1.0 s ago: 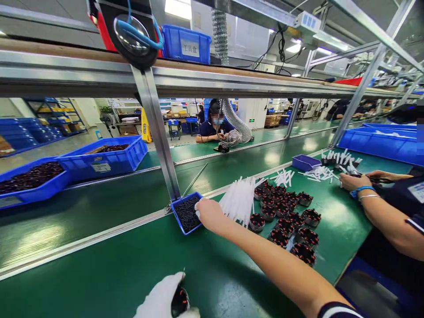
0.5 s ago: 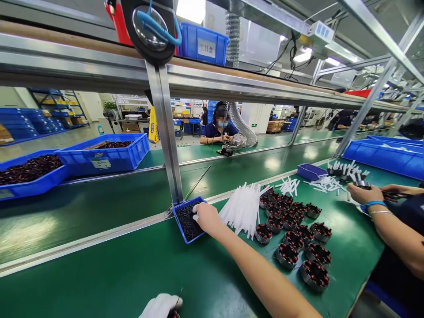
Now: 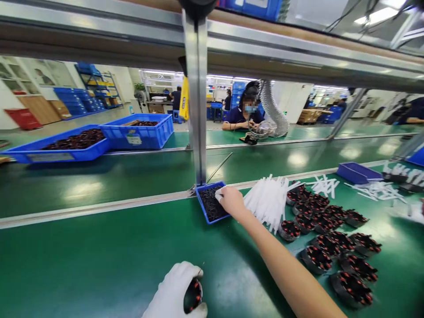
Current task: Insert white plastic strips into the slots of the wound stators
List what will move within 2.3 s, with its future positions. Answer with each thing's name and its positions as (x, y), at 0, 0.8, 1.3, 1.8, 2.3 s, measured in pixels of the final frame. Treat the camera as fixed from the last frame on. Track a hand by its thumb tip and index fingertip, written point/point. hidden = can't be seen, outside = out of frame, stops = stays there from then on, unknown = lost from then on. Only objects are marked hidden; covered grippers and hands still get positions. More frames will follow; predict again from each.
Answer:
small black sleeve: hidden hidden (210, 254) (198, 270) (199, 267)
right hand: (218, 196)/(220, 197) (211, 256)/(210, 263) (206, 260)/(210, 270) (206, 261)/(204, 266) (215, 261)/(208, 266)

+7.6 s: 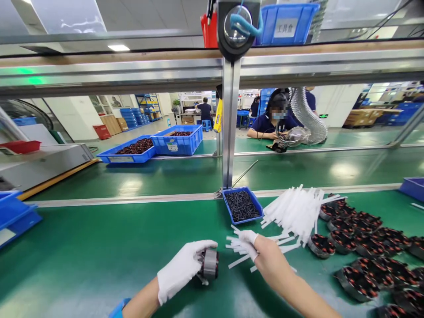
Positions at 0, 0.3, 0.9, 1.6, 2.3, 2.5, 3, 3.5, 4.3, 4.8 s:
wound stator: (209, 264) (212, 265) (214, 264) (223, 275) (223, 282) (223, 285) (224, 287) (211, 271) stops
bunch of white plastic strips: (258, 246) (249, 239) stops
white plastic strip: hidden (226, 260) (228, 262) hidden hidden hidden hidden (246, 269) (247, 270) (252, 279)
left hand: (208, 265)/(218, 247) (216, 266)/(220, 250) (216, 261)/(222, 251) (218, 277)/(225, 257) (212, 284)/(228, 262) (211, 289)/(228, 266) (211, 290)/(229, 266) (215, 269)/(222, 265) (220, 271)/(220, 256) (220, 273)/(220, 259)
right hand: (247, 243)/(237, 237) (237, 257)/(230, 258) (233, 263)/(230, 263) (241, 274)/(241, 285) (233, 273)/(231, 285) (236, 276)/(231, 286) (237, 278)/(233, 290) (272, 250)/(267, 257) (244, 251)/(239, 252) (258, 256)/(258, 264)

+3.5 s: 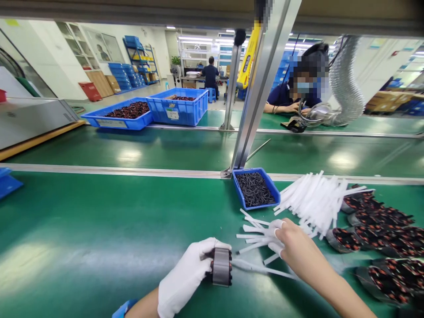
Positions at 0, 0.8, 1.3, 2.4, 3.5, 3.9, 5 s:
wound stator: (221, 266) (221, 262) (220, 265) (235, 267) (235, 278) (234, 277) (223, 262)
white plastic strip: (265, 269) (263, 268) (269, 278) hidden hidden hidden (270, 273)
left hand: (225, 264)/(234, 259) (232, 265)/(230, 247) (231, 268)/(229, 249) (237, 265)/(244, 245) (222, 277)/(239, 261) (222, 275)/(239, 260) (226, 263)/(235, 246)
right hand: (287, 243)/(281, 249) (259, 243)/(251, 243) (269, 246)/(270, 254) (244, 262)/(247, 270) (246, 271)/(238, 274) (251, 274)/(241, 277) (262, 234)/(257, 223)

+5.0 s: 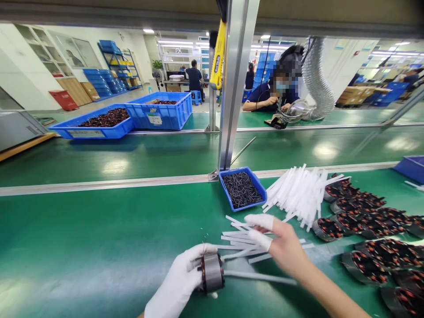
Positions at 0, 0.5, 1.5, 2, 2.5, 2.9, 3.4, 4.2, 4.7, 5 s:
wound stator: (211, 273) (203, 283) (200, 277) (210, 273) (219, 281) (224, 279) (225, 282) (226, 290) stops
white plastic strip: (260, 277) (249, 304) (259, 276) (242, 266) hidden hidden hidden hidden hidden hidden
white plastic strip: (242, 254) (240, 267) (243, 261) (236, 261) hidden hidden hidden hidden hidden hidden
white plastic strip: hidden hidden (252, 248) (239, 251) hidden hidden hidden hidden hidden hidden
left hand: (215, 273)/(224, 253) (213, 273)/(218, 264) (211, 265)/(202, 233) (219, 273)/(220, 247) (225, 280)/(229, 256) (223, 284)/(224, 252) (223, 286)/(228, 256) (215, 286)/(230, 261) (215, 290)/(231, 271) (215, 290)/(230, 270)
right hand: (250, 237)/(244, 225) (287, 255)/(278, 260) (295, 221)/(284, 204) (251, 250)/(245, 250) (233, 267)/(231, 272) (236, 265)/(239, 279) (243, 268)/(249, 285) (239, 276)/(233, 283) stops

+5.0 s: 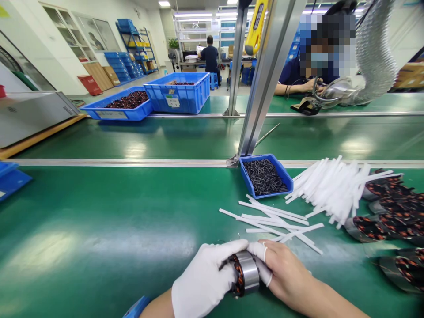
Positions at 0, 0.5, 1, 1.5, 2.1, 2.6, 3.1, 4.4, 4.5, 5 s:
wound stator: (246, 272) (244, 272) (219, 253) (221, 266) (228, 257) (244, 255) (244, 258) (247, 275) (247, 275) (241, 271)
white plastic strip: hidden hidden (280, 266) (283, 313) (297, 284) (341, 316) (335, 301) (292, 310) (292, 311) (317, 316)
white plastic strip: hidden hidden (279, 260) (292, 303) (278, 268) hidden hidden hidden hidden (293, 287)
white plastic strip: hidden hidden (267, 249) (284, 289) (267, 271) hidden hidden hidden hidden (283, 288)
white plastic strip: hidden hidden (273, 240) (274, 243) (266, 249) hidden hidden hidden hidden (282, 263)
left hand: (235, 268)/(251, 252) (235, 269)/(252, 257) (230, 249)/(235, 235) (228, 241)/(218, 203) (243, 254)/(243, 234) (244, 257)/(246, 230) (231, 259)/(247, 236) (234, 275)/(255, 261) (236, 275)/(255, 261) (234, 276)/(249, 253)
right hand: (258, 259)/(250, 266) (258, 262)/(253, 270) (286, 229)/(283, 235) (288, 238)/(289, 245) (286, 252)/(286, 255) (260, 254)/(253, 255) (256, 253)/(251, 257) (265, 266)/(253, 270) (265, 265)/(256, 272) (300, 219)/(292, 214)

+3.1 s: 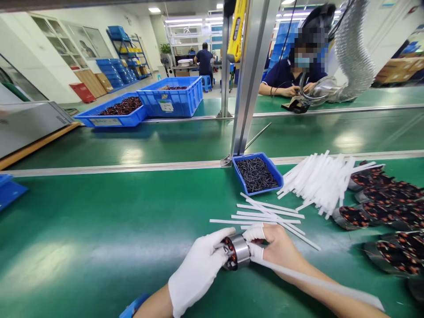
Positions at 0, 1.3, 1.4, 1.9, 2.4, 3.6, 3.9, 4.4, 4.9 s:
wound stator: (237, 252) (240, 267) (241, 267) (235, 264) (224, 266) (234, 249) stops
white plastic strip: (318, 283) (281, 295) (281, 296) (303, 298) (256, 296) (303, 260) (301, 260) (286, 274) (285, 273)
white plastic strip: hidden hidden hidden (282, 274) (268, 291) (292, 246) (308, 276) (277, 277) (276, 276)
white plastic strip: hidden hidden hidden (274, 276) hidden (293, 291) hidden hidden hidden
white plastic strip: hidden hidden hidden (272, 253) (282, 273) (260, 203) (275, 207) (264, 208) (263, 207)
left hand: (226, 254)/(240, 231) (229, 268)/(248, 253) (230, 268)/(248, 254) (228, 269)/(242, 247) (232, 259)/(237, 248) (237, 251)/(241, 231) (232, 254)/(241, 232) (232, 254)/(243, 232) (227, 255)/(241, 230)
right hand: (250, 246)/(245, 250) (258, 258)/(247, 263) (258, 257)/(250, 264) (286, 211)/(280, 208) (262, 230)/(264, 235) (248, 246)/(247, 253) (248, 245)/(249, 256) (250, 245)/(248, 252) (249, 242)/(243, 242)

